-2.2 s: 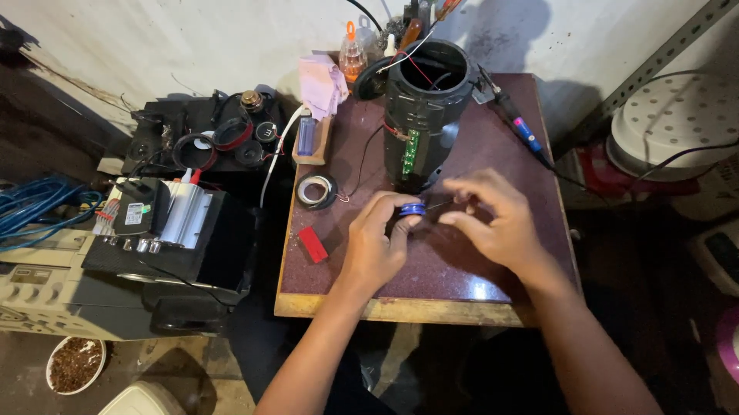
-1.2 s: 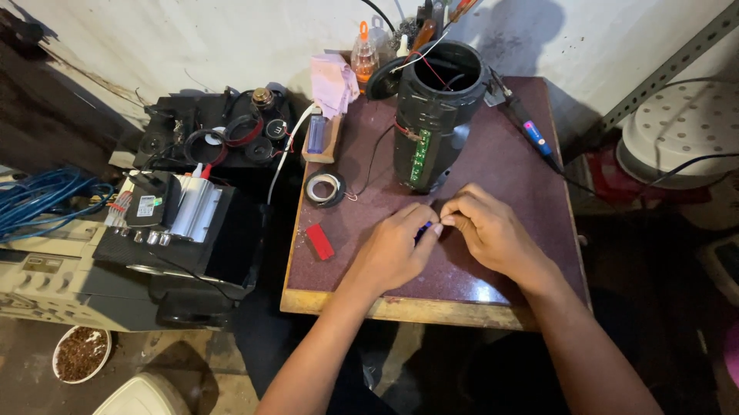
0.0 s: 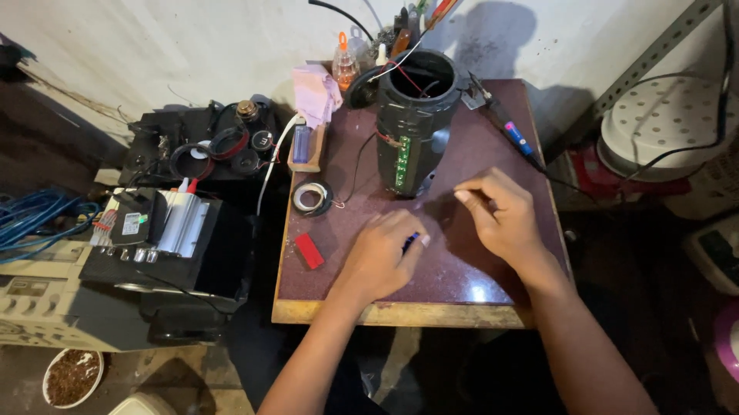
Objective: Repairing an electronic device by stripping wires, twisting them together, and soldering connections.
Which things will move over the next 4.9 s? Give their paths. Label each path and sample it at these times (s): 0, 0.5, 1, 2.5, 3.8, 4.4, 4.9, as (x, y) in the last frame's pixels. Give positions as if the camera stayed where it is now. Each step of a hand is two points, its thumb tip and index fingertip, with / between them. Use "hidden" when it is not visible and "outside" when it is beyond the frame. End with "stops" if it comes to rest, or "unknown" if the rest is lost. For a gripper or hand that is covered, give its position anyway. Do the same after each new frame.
thin red and black wire lead: (357, 165) (354, 168) (362, 159) (378, 155) stops
left hand: (421, 240)/(421, 242) (409, 258)/(414, 230) (399, 245)/(404, 224) (422, 184)/(421, 186) (422, 189)/(420, 192) (427, 192)/(425, 194) (422, 192)/(418, 195)
right hand: (456, 192)/(455, 191) (346, 211)/(345, 217) (347, 203)/(342, 207) (433, 186)/(430, 178) (433, 179)/(435, 179) (441, 197)/(438, 198) (439, 181)/(436, 189)

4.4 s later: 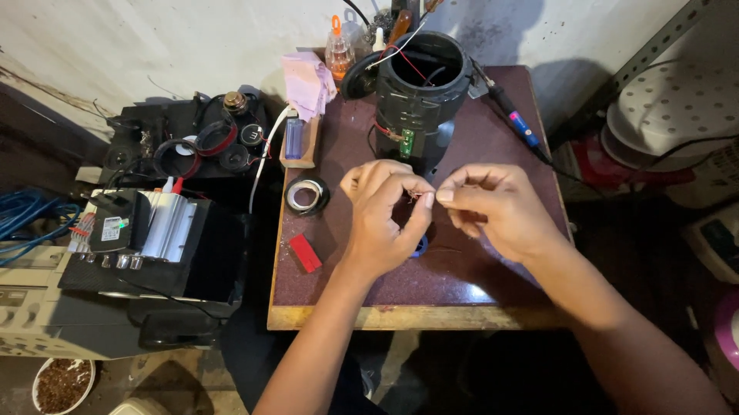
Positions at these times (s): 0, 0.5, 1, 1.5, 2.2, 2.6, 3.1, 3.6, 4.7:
right hand: (446, 196)/(443, 198) (444, 180)/(442, 189) (440, 188)/(441, 193) (443, 194)/(445, 176) (443, 192)/(443, 197) (445, 193)/(447, 176) (441, 188)/(438, 191) (440, 196)/(443, 180) (438, 186)/(440, 184)

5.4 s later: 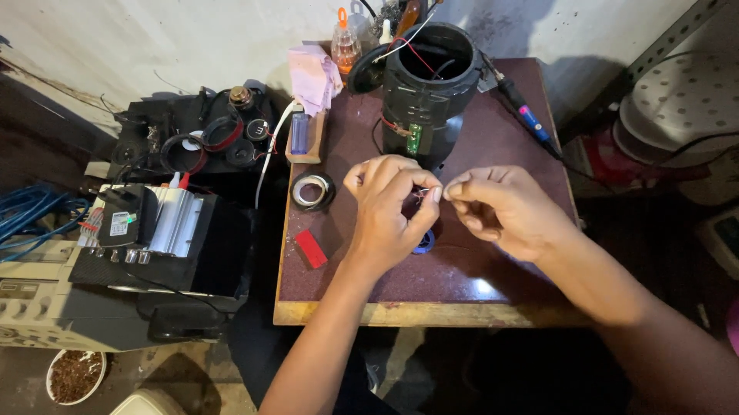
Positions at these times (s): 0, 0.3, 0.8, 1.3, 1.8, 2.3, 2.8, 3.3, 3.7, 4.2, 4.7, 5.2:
right hand: (454, 192)/(454, 199) (444, 186)/(444, 179) (454, 193)/(454, 199) (460, 179)/(454, 168) (448, 184)/(424, 172) (461, 186)/(455, 189) (462, 182)/(454, 177) (443, 179)/(439, 177) (450, 187)/(445, 187) (456, 183)/(452, 183) (453, 178)/(452, 181) (448, 179)/(452, 183)

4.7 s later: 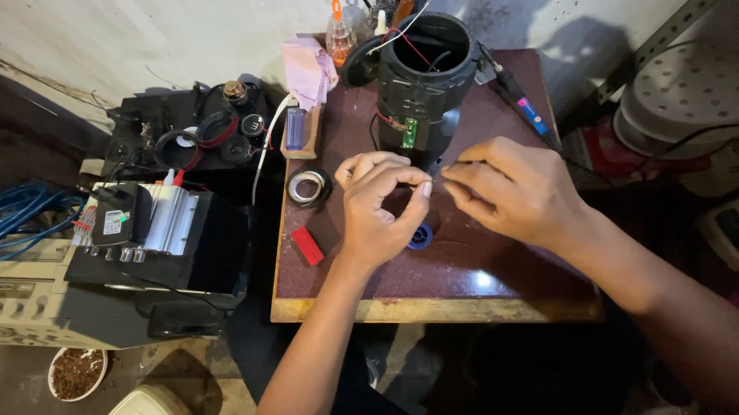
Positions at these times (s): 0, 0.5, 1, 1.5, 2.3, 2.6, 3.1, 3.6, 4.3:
thin red and black wire lead: (376, 148) (378, 149) (380, 140) (382, 136) (367, 140) stops
needle-nose pliers with black handles: hidden hidden hidden hidden hidden hidden outside outside (554, 152)
left hand: (429, 183)/(427, 184) (432, 186)/(430, 185) (437, 179)/(435, 184) (421, 182)/(423, 182) (411, 177)/(413, 180) (410, 175)/(411, 178) stops
right hand: (451, 173)/(450, 176) (446, 174)/(450, 179) (443, 188)/(440, 176) (443, 179)/(439, 169) outside outside outside outside (572, 173)/(571, 167)

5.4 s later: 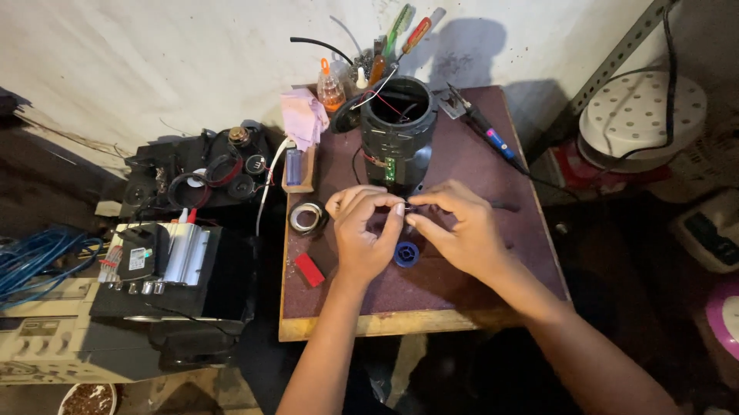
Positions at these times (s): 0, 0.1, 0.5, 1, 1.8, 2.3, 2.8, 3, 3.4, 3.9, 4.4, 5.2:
needle-nose pliers with black handles: (499, 210) (499, 210) (499, 210) (471, 215) (478, 212) (431, 208) (421, 209) (422, 210) (439, 221) (449, 218) (437, 211) (413, 212)
right hand: (408, 217)/(410, 199) (409, 210)/(407, 203) (401, 224)/(399, 220) (481, 247)/(485, 203) (465, 225)/(454, 211) (430, 206)/(433, 194) (422, 205)/(424, 195) (425, 208)/(430, 203) (436, 230)/(464, 239) (453, 215)/(454, 237) (432, 216)/(438, 196) (419, 218)/(427, 206)

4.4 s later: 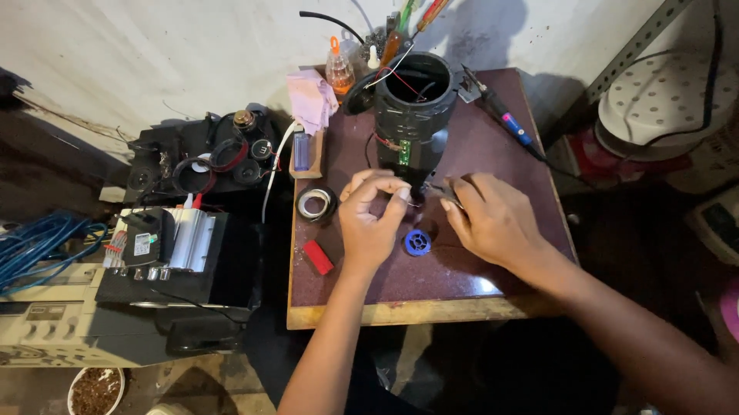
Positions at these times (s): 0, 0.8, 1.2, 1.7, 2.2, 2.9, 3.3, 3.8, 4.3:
needle-nose pliers with black handles: (454, 197) (430, 198) (455, 199) (471, 197) (463, 200) (452, 181) (466, 198) (459, 203) (468, 194)
left hand: (405, 192)/(405, 190) (406, 191)/(404, 189) (417, 193)/(418, 196) (411, 191)/(410, 194) (415, 189)/(416, 191) (421, 192)/(422, 194) (418, 194)/(419, 196) (425, 199)/(426, 200) (430, 197)/(431, 197)
right hand: (444, 204)/(451, 183) (431, 206)/(439, 193) (448, 208)/(485, 231) (467, 192)/(470, 214) (436, 187)/(432, 184) (434, 190)/(434, 194) (443, 196)/(442, 194) (438, 196)/(439, 201) (443, 200)/(441, 199)

